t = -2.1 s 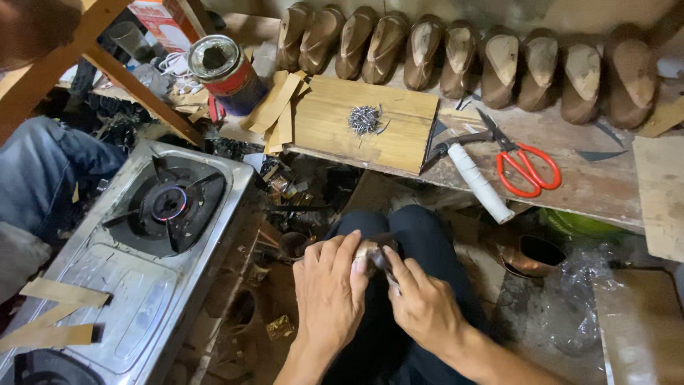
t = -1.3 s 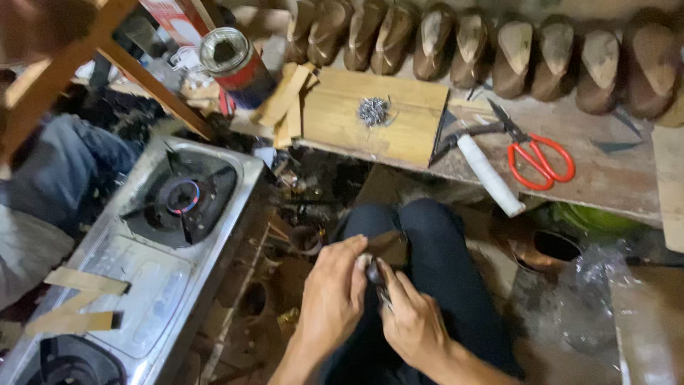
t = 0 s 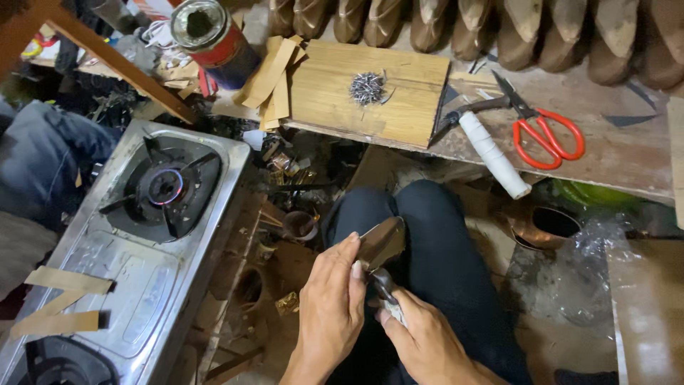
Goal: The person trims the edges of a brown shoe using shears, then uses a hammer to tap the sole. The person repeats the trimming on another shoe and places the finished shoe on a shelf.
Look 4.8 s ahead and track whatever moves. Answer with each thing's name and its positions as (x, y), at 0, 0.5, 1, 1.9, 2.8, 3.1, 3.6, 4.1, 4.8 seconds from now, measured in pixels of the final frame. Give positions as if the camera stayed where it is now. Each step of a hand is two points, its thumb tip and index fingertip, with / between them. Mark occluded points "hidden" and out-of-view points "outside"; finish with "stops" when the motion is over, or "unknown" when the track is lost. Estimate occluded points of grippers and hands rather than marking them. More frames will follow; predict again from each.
brown shoe on a last: (370, 250) (378, 253) (380, 256) (376, 256) (369, 254) (367, 250) (404, 231) (406, 231) (410, 229)
metal pincers with white wrapped handles: (389, 298) (408, 307) (409, 308) (389, 316) (383, 310) (381, 308) (425, 335) (411, 317) (411, 317)
hammer with white wrapped handle: (485, 145) (485, 145) (485, 145) (485, 145) (485, 145) (485, 145) (485, 145) (485, 145) (525, 164)
left hand: (357, 265)/(355, 237) (372, 279)/(367, 248) (376, 286)/(371, 252) (363, 285)/(367, 255) (349, 284)/(352, 257) (332, 283)/(344, 256) (371, 266)/(353, 221) (373, 267)/(364, 237) (382, 264)/(352, 220)
right hand: (386, 312)/(380, 291) (402, 320)/(400, 315) (401, 325)/(400, 286) (381, 330)/(382, 307) (377, 316)/(375, 310) (386, 323)/(382, 310) (435, 353)/(426, 320) (465, 250)/(462, 225) (504, 212)/(504, 177)

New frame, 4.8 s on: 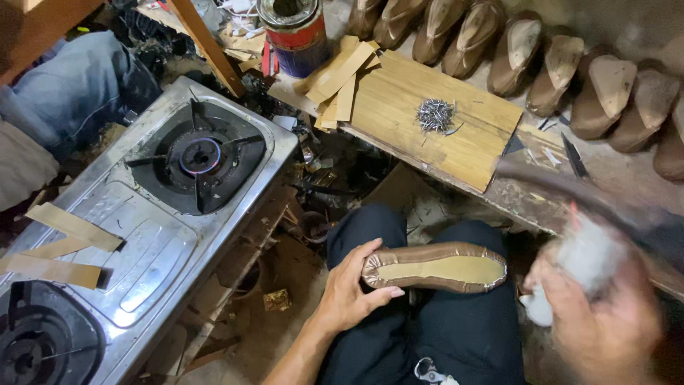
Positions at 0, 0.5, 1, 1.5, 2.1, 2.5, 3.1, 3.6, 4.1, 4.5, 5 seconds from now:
hammer with white wrapped handle: (590, 244) (502, 355) (474, 366) (425, 314) (486, 333) (473, 326) (450, 321) (518, 290) (495, 312) (526, 315) (595, 345)
left hand: (397, 295)/(376, 241) (399, 295)/(381, 247) (396, 293)/(380, 244) (392, 291)/(378, 245) (395, 295)/(373, 248) (397, 295)/(374, 247) (394, 280)/(377, 233) (416, 297)/(412, 240) (415, 292)/(418, 236) stops
right hand: (549, 284)/(555, 247) (492, 362)/(450, 353) (442, 369)/(427, 332) (423, 329)/(427, 299) (431, 331)/(435, 302) (433, 330)/(440, 306) (430, 336)/(432, 308) (504, 314)/(507, 296) (475, 339)/(481, 318) (496, 328)/(502, 311) (533, 323)/(543, 305)

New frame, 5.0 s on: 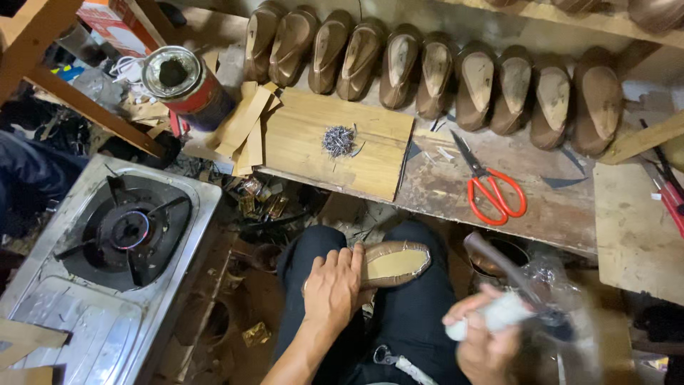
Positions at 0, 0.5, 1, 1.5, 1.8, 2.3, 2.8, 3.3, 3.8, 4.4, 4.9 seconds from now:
brown shoe on a last: (374, 265) (374, 259) (375, 263) (377, 262) (376, 262) (374, 261) (348, 266) (315, 260) (327, 266) (383, 265) (371, 276)
hammer with white wrapped handle: (507, 310) (426, 298) (455, 329) (415, 309) (420, 300) (467, 301) (531, 335) (416, 347) (448, 189) stops
left hand: (370, 295)/(358, 243) (368, 292)/(358, 240) (368, 291)/(358, 238) (369, 292)/(358, 239) (370, 293)/(358, 240) (371, 293)/(360, 235) (318, 259)/(364, 260) (281, 243)/(330, 239) (292, 249)/(348, 246) (366, 299)/(357, 240) (262, 168)/(247, 155)
right hand: (462, 302)/(470, 282) (426, 319)/(436, 299) (417, 325)/(422, 308) (413, 325)/(419, 304) (421, 327)/(429, 308) (454, 323)/(456, 313) (480, 360)/(467, 315) (401, 319)/(411, 286) (455, 212)/(458, 182) (442, 243)/(443, 227) (399, 268)/(400, 245)

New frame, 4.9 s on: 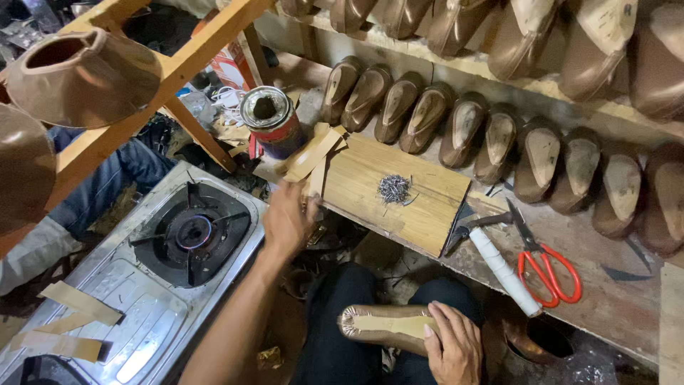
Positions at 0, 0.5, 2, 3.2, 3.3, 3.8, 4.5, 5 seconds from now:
tan cardboard strip: (311, 158) (303, 154) (327, 151) (197, 240) (199, 232) (244, 224) (417, 328) (413, 332)
left hand: (315, 198)/(304, 184) (284, 185)/(287, 188) (337, 168)/(321, 165) (195, 255)/(199, 243) (202, 250)/(205, 242) (229, 263)/(239, 250) (355, 319)/(361, 299) (351, 320)/(357, 302)
right hand: (428, 325)/(433, 301) (430, 326)/(435, 302) (428, 325)/(433, 300) (435, 328)/(438, 303) (437, 328)/(440, 304) (433, 332)/(440, 307) (457, 335)/(452, 335) (445, 342)/(441, 340)

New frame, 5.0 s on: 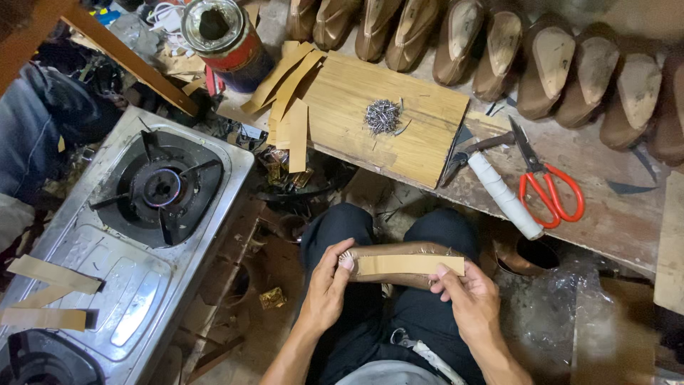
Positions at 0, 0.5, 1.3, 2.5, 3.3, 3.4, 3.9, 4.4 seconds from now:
brown shoe on a last: (402, 265) (402, 267) (401, 253) (399, 253) (404, 254) (405, 252) (403, 253) (420, 233)
hammer with white wrapped handle: (497, 187) (497, 187) (488, 184) (551, 316) (448, 310) (411, 280) (507, 177) (505, 190)
tan cardboard strip: (410, 265) (415, 269) (407, 250) (403, 253) (406, 253) (408, 251) (407, 251) hidden
left hand: (347, 260)/(352, 242) (362, 264)/(356, 248) (356, 249)/(350, 235) (354, 251)/(350, 236) (346, 248)/(353, 233) (345, 246)/(353, 231) (361, 252)/(354, 232) (392, 236)/(396, 223)
right hand: (442, 270)/(438, 268) (442, 274)/(442, 266) (490, 203)/(500, 177) (491, 300)/(496, 280) (420, 313)/(425, 299) (406, 296)/(410, 283) (501, 193)/(515, 166) (434, 230)/(435, 212)

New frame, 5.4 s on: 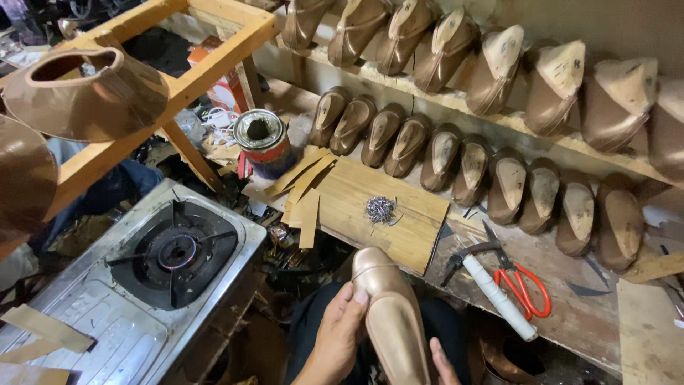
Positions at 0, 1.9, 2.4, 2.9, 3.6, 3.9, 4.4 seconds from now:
bare wooden shoe last: hidden hidden hidden outside (363, 342) (345, 332) (321, 259)

